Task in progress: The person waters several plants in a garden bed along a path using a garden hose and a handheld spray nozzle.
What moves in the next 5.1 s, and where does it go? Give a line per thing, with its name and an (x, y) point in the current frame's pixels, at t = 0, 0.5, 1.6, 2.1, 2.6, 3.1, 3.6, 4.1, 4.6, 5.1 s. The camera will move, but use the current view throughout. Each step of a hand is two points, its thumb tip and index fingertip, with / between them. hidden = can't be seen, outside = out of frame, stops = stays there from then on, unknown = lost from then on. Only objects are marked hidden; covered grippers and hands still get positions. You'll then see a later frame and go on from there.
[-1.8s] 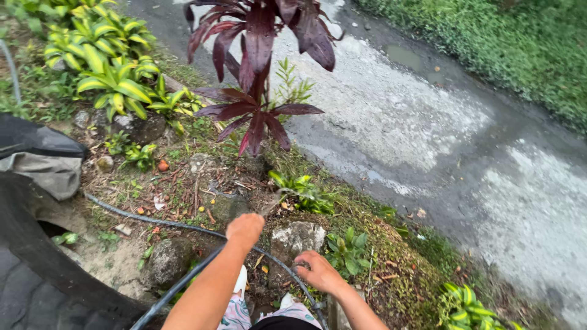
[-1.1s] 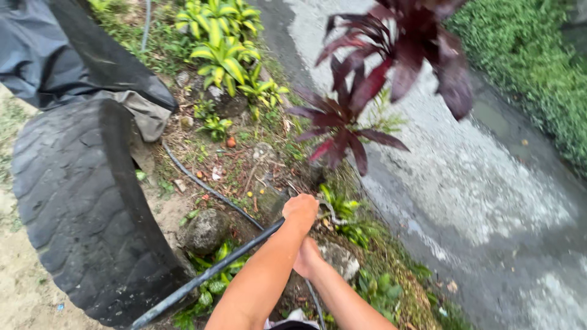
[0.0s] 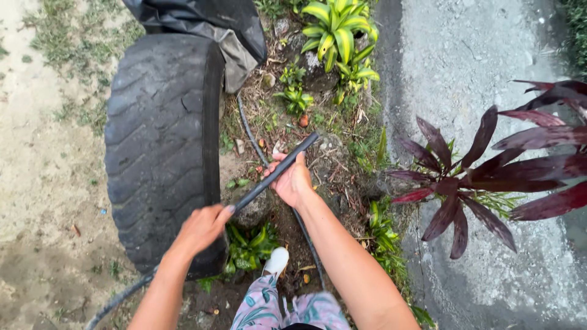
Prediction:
dark garden hose: (266, 182) (279, 132) (296, 112) (291, 107) stops
left hand: (235, 208)/(224, 218) (259, 171)/(253, 159) (284, 138)/(279, 140) (289, 122)/(285, 110) (288, 121)/(284, 108) (288, 118)/(284, 106) (289, 118)/(285, 105) (291, 116)/(287, 103) (292, 120)/(288, 106) (289, 123)/(285, 109)
right hand: (304, 149)/(274, 156) (302, 96)/(278, 107) (306, 97)/(290, 107) (299, 98)/(281, 107) (299, 95)/(281, 104) (299, 94)/(281, 103) (301, 93)/(282, 102) (302, 91)/(283, 100) (304, 94)/(285, 103) (302, 96)/(284, 105)

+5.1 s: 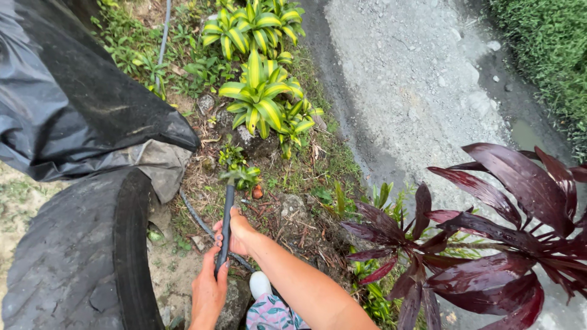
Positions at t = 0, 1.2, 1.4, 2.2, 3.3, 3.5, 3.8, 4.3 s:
dark garden hose: (226, 229) (233, 233) (226, 237) (224, 225) (235, 102) (236, 105) (242, 106) (225, 127)
left hand: (226, 265)/(217, 248) (231, 268)/(224, 251) (226, 271)/(218, 252) (222, 262)/(213, 241) (235, 125)/(229, 108) (231, 129)/(224, 112) (229, 127)/(221, 117) (237, 90)/(235, 103)
right hand: (236, 206)/(218, 228) (244, 211)/(225, 232) (236, 213)/(218, 235) (234, 199)/(215, 221) (236, 97)/(230, 106) (233, 116)/(228, 115) (231, 118)/(229, 118) (210, 139)/(208, 133)

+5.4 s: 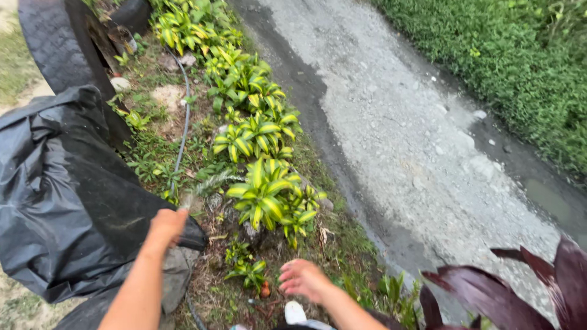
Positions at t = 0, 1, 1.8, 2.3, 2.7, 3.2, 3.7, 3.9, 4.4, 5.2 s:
dark garden hose: (174, 223) (165, 290) outside (196, 287) (198, 278) (209, 270) (203, 262) (198, 284) (194, 288) (224, 289)
left hand: (185, 210)/(179, 231) (177, 284)/(172, 290) (201, 279)/(196, 283) (204, 283)/(202, 287) (206, 275)/(205, 277) (218, 267)/(218, 265) (214, 263)/(212, 264) (211, 263)/(211, 264) (176, 307)/(180, 299) outside/(213, 302)
right hand: (289, 266)/(284, 267) (363, 275)/(355, 272) outside outside outside outside outside (197, 297)/(169, 306) (215, 262)/(190, 287) (239, 250)/(234, 263)

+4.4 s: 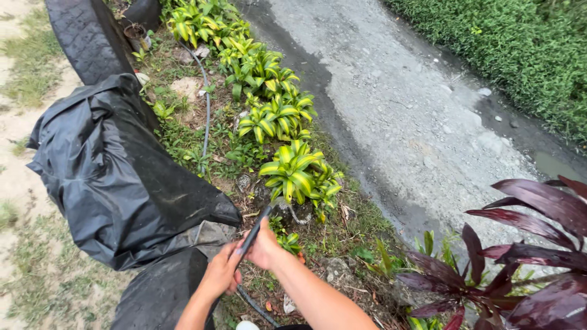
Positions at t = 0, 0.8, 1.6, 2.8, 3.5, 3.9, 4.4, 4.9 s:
dark garden hose: (251, 236) (278, 237) (270, 254) (278, 256) (277, 266) (266, 271) (268, 266) (272, 255)
left hand: (240, 247)/(239, 245) (271, 269)/(273, 243) (261, 292)/(266, 261) (273, 305)/(277, 259) (268, 302)/(269, 275) (260, 305)/(261, 280) (261, 300)/(262, 274) (263, 288)/(265, 264)
right hand: (267, 216)/(247, 235) (285, 208)/(282, 218) (274, 233)/(272, 239) (285, 228)/(282, 236) (281, 244)/(277, 252) (271, 248)/(268, 258) (273, 242)/(269, 252) (276, 234)/(273, 241)

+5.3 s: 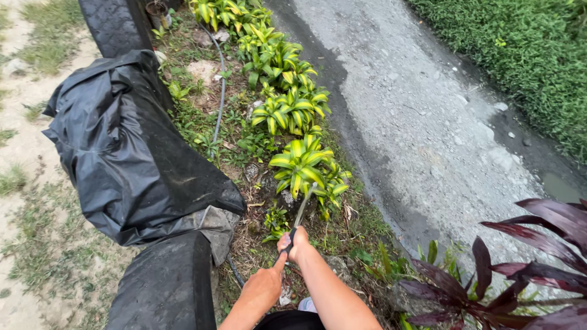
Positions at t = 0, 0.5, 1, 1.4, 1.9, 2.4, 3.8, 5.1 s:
dark garden hose: (288, 247) (298, 251) (307, 248) (312, 240) (314, 240) (311, 247) (296, 240) (295, 245)
left hand: (278, 276)/(282, 256) (285, 280)/(292, 259) (294, 276)/(303, 253) (300, 267)/(308, 243) (310, 265)/(314, 247) (306, 272)/(311, 249) (297, 270)/(299, 248) (291, 272)/(294, 247)
right hand: (295, 227)/(291, 235) (301, 232)/(300, 239) (313, 231)/(310, 238) (313, 224)/(311, 229) (311, 223)/(311, 228) (310, 227)/(310, 235) (295, 221)/(295, 231) (294, 225)/(293, 234)

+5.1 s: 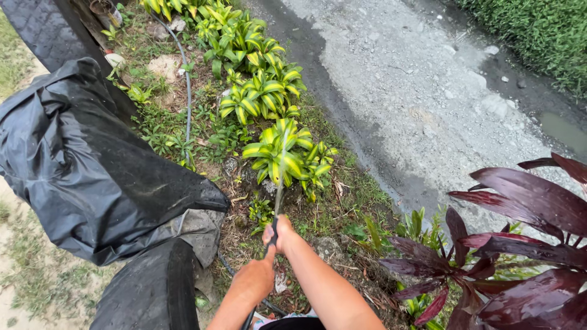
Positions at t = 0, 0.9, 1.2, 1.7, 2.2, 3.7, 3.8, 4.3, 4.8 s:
dark garden hose: (273, 238) (283, 234) (284, 230) (270, 233) (266, 234) (271, 230) (278, 241) (285, 248) (294, 252)
left hand: (266, 270)/(269, 243) (273, 267)/(278, 245) (271, 263)/(277, 241) (260, 266)/(265, 239) (258, 270)/(262, 242) (265, 268)/(267, 238) (268, 275)/(272, 245) (274, 278)/(280, 252) (282, 284)/(290, 254)
right hand: (275, 215)/(273, 225) (286, 214)/(284, 221) (288, 208)/(286, 218) (273, 210)/(272, 218) (269, 209)/(268, 221) (275, 209)/(275, 219) (279, 216)/(279, 225) (291, 223)/(289, 234) (300, 227)/(293, 234)

